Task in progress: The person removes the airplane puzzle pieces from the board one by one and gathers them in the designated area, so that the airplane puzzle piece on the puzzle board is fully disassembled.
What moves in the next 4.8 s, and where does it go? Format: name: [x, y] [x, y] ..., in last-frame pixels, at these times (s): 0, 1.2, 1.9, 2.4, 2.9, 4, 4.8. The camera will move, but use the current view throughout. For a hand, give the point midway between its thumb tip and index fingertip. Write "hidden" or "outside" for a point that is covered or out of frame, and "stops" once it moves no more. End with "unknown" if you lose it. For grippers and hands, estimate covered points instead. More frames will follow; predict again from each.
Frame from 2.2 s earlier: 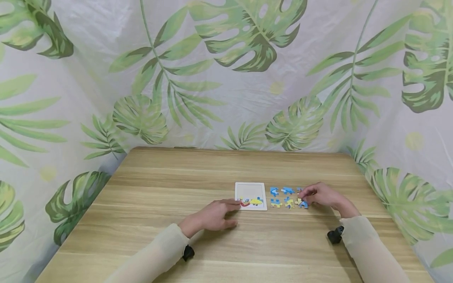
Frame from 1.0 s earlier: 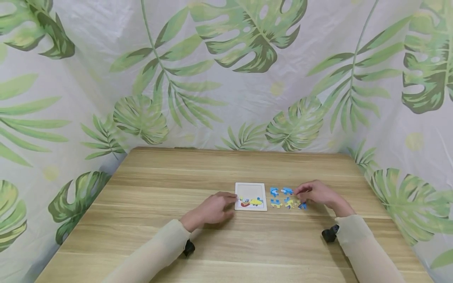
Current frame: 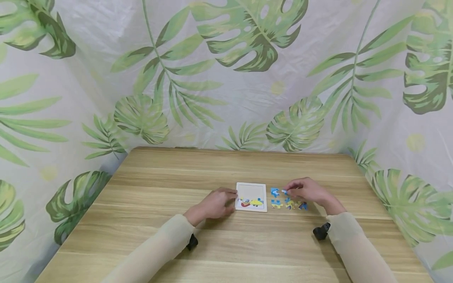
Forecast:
right hand: [277, 190] [258, 188] [246, 191] [240, 192] [237, 194] stops

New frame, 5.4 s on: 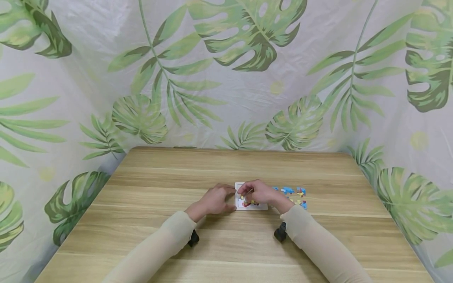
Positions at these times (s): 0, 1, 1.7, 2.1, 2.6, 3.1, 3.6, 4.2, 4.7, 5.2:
white and red puzzle piece: [242, 202] [242, 202] [242, 202] [242, 203] [242, 202] [242, 202] [243, 202] [252, 203] [259, 206] [267, 211]
right hand: [234, 196] [234, 196] [234, 197] [235, 196] [234, 196] [234, 197] [236, 196] [245, 197] [252, 199] [261, 205]

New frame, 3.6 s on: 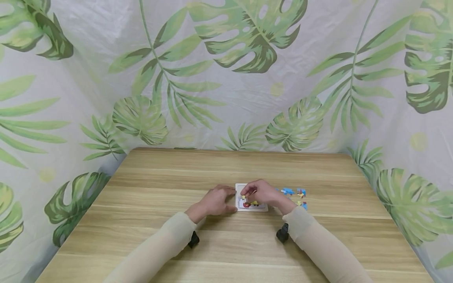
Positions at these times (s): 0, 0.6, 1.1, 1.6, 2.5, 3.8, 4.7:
white and red puzzle piece: [243, 203] [252, 204] [259, 206] [268, 212] [277, 219] stops
right hand: [237, 197] [245, 198] [252, 200] [261, 206] [269, 212] [264, 203] [246, 198]

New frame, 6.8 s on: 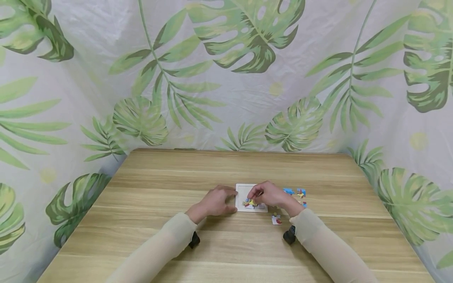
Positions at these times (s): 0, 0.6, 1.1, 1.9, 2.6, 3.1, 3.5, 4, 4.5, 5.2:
yellow and red puzzle piece: [250, 204] [253, 205] [260, 204] [278, 211] [289, 216] [292, 218] stops
right hand: [243, 199] [246, 198] [253, 199] [270, 204] [280, 209] [282, 211] [282, 211] [280, 207] [267, 198] [253, 196]

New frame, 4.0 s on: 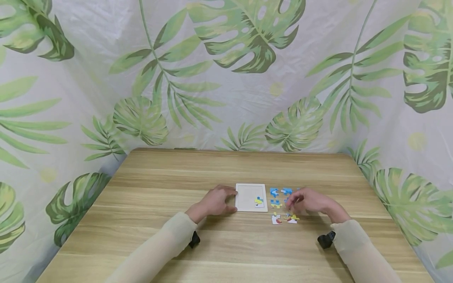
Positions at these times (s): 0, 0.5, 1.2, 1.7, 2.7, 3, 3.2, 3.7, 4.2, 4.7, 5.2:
yellow and blue corner puzzle piece: [259, 202] [259, 202] [259, 202] [259, 203] [259, 204] [259, 204] [259, 204] [261, 205] [273, 205] [285, 209] [297, 212]
right hand: [280, 207] [267, 198] [253, 196] [250, 198] [251, 198] [251, 199] [251, 198] [253, 197] [263, 197] [276, 201] [287, 204]

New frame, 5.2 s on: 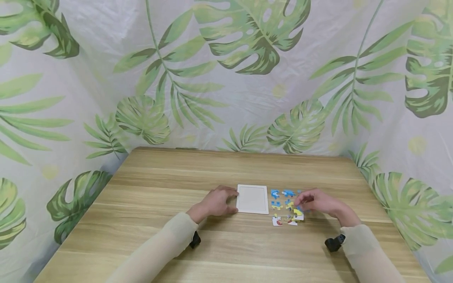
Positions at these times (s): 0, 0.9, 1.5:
yellow and blue corner puzzle piece: [299, 214] [307, 220] [307, 220]

